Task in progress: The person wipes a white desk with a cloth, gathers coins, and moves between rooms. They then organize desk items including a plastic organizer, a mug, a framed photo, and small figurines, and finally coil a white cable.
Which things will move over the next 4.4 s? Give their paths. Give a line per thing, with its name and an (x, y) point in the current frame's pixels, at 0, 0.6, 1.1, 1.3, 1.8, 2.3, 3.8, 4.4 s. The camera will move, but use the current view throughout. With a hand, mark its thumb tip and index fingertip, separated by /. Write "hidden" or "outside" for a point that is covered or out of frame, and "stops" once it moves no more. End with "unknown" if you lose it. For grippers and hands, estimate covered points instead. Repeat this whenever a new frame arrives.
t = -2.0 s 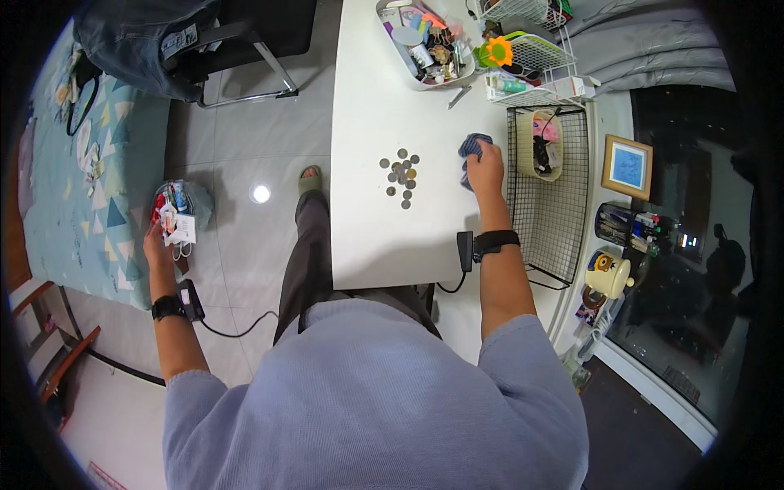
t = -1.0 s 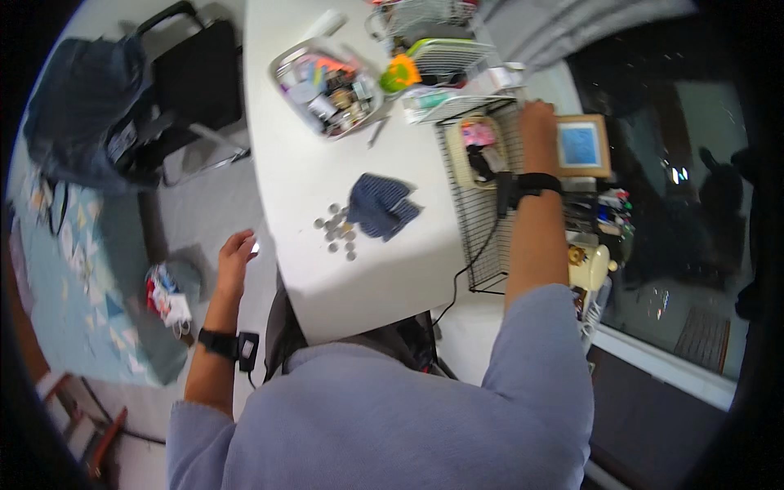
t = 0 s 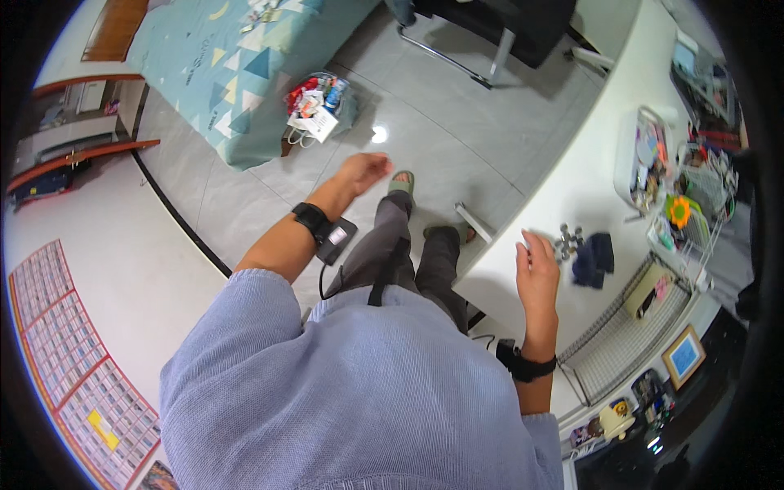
blue striped cloth: (593, 260) (605, 248) (604, 284) (580, 304) stops
bunch of coins: (566, 243) (566, 243) (566, 243) (566, 243) (564, 237) (564, 238) (525, 212) (508, 201)
left hand: (380, 157)/(385, 156) (396, 121)/(399, 115) (527, 215)/(540, 195) (531, 234)/(554, 222) (546, 232)/(553, 228) (541, 248)/(558, 241) (512, 172)/(527, 180) (507, 178)/(519, 183)
right hand: (521, 247)/(524, 233) (576, 248)/(593, 237) (606, 285)/(609, 281) (572, 309)/(587, 309) (541, 257)/(555, 253) (553, 249)/(571, 236) (528, 237)/(555, 222) (511, 237)/(538, 218)

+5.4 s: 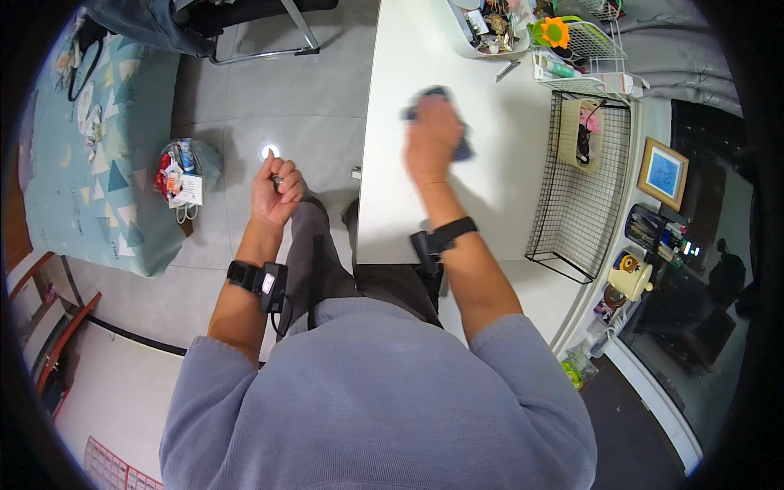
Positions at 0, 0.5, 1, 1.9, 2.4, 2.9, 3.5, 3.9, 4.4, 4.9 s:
blue striped cloth: (441, 120) (453, 82) (355, 153) (510, 210) (307, 208) (421, 148) hidden hidden hidden hidden
bunch of coins: (277, 181) (242, 197) (234, 207) (197, 223) (163, 260) (152, 323) (135, 332) (125, 302) (116, 287) (109, 295)
folded banknotes: (93, 147) (93, 147) (93, 147) (93, 147) (93, 147) (93, 147) (93, 147) (93, 147) (98, 136) (91, 200)
left hand: (268, 149)/(270, 174) (232, 165)/(238, 187) (225, 175)/(231, 197) (193, 194)/(199, 210) (152, 231)/(159, 250) (138, 310)/(147, 319) (127, 325)/(131, 327) (122, 295)/(123, 297) (115, 282)/(116, 284) (108, 288)/(109, 289)
right hand: (410, 126)/(424, 101) (468, 80)/(485, 72) (364, 165)/(353, 151) (497, 222)/(510, 211) (326, 216)/(308, 201) (361, 120)/(376, 95) (128, 193)/(127, 186) (117, 122)/(112, 123) (111, 117)/(117, 110) (111, 186)/(107, 183)

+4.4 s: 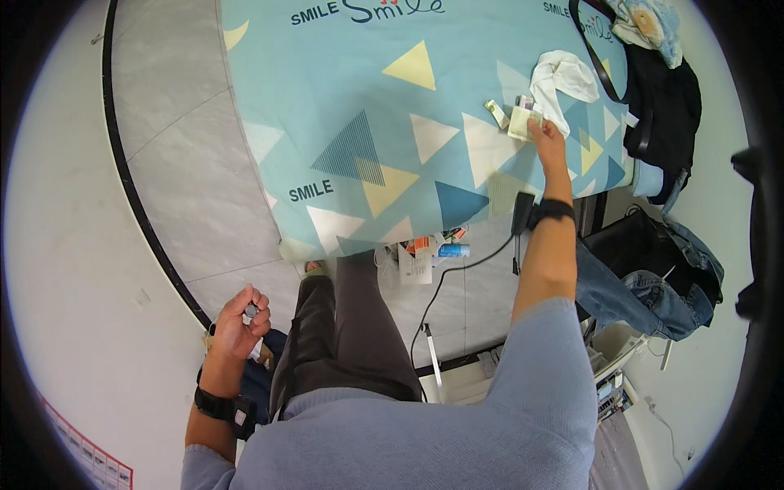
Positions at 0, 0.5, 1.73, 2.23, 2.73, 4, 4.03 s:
bunch of coins: (251, 311) (209, 289) hidden hidden hidden hidden hidden
folded banknotes: (522, 120) (406, 131) hidden hidden hidden hidden hidden
left hand: (246, 287)/(253, 301) (208, 260)/(215, 276) unknown
right hand: (529, 123)/(531, 127) (413, 149)/(419, 131) unknown

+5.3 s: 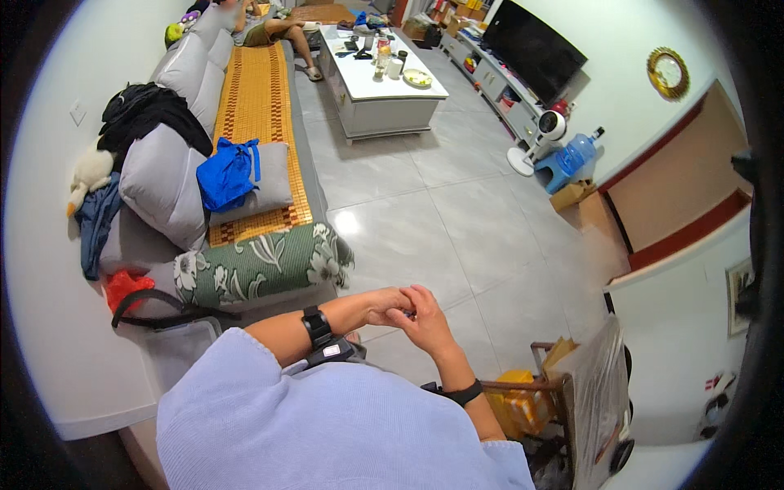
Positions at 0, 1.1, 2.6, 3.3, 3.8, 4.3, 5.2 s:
folded banknotes: hidden (361, 70) (335, 42) (342, 52) (362, 52) (362, 54) hidden
left hand: (413, 311)/(420, 312) (364, 74)/(368, 75) (337, 42)/(337, 43) (338, 54)/(341, 53) (359, 54)/(362, 50) (359, 56)/(362, 50) (362, 58)/(367, 60)
right hand: (393, 313)/(405, 291) (360, 64)/(361, 63) (353, 34)/(357, 38) (352, 36)/(355, 41) (346, 43)/(349, 48) (345, 43)/(349, 48) (359, 59)/(361, 63)

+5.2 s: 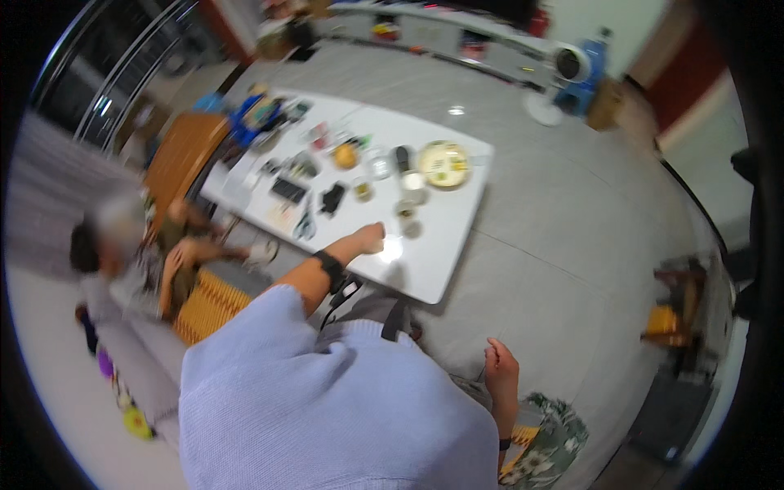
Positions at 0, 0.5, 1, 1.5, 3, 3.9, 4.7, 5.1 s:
left hand: (376, 248)/(379, 237) (533, 270)/(527, 267) (655, 324)/(652, 318) (672, 371)/(670, 368) unknown
right hand: (485, 348)/(487, 345) (600, 347)/(596, 350) (652, 372)/(649, 374) (669, 424)/(668, 423) unknown

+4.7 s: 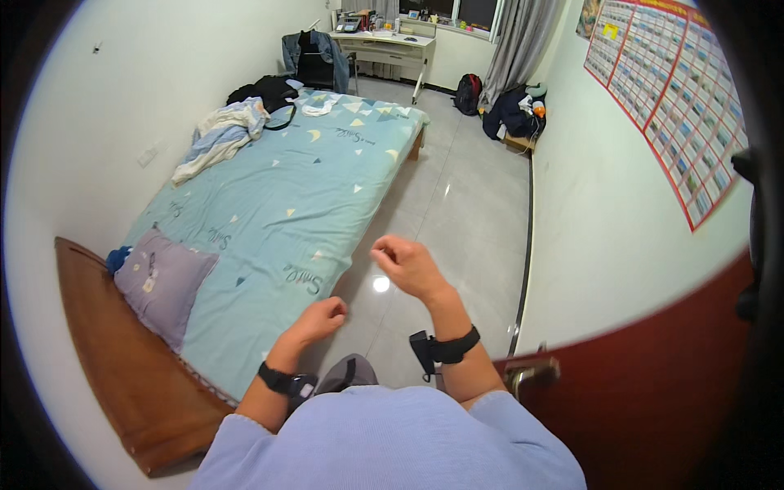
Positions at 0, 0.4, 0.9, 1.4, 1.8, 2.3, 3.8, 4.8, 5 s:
left hand: (340, 319)/(343, 315) (358, 195)/(351, 197) (431, 118)/(431, 119) (424, 90)/(423, 92) (422, 66)/(420, 68) (396, 50)/(395, 51) (375, 39)/(378, 42) stops
right hand: (378, 253)/(379, 251) (437, 164)/(438, 167) (498, 121)/(500, 125) (467, 73)/(467, 75) (454, 60)/(455, 61) (420, 43)/(420, 43) (400, 43)/(398, 43) stops

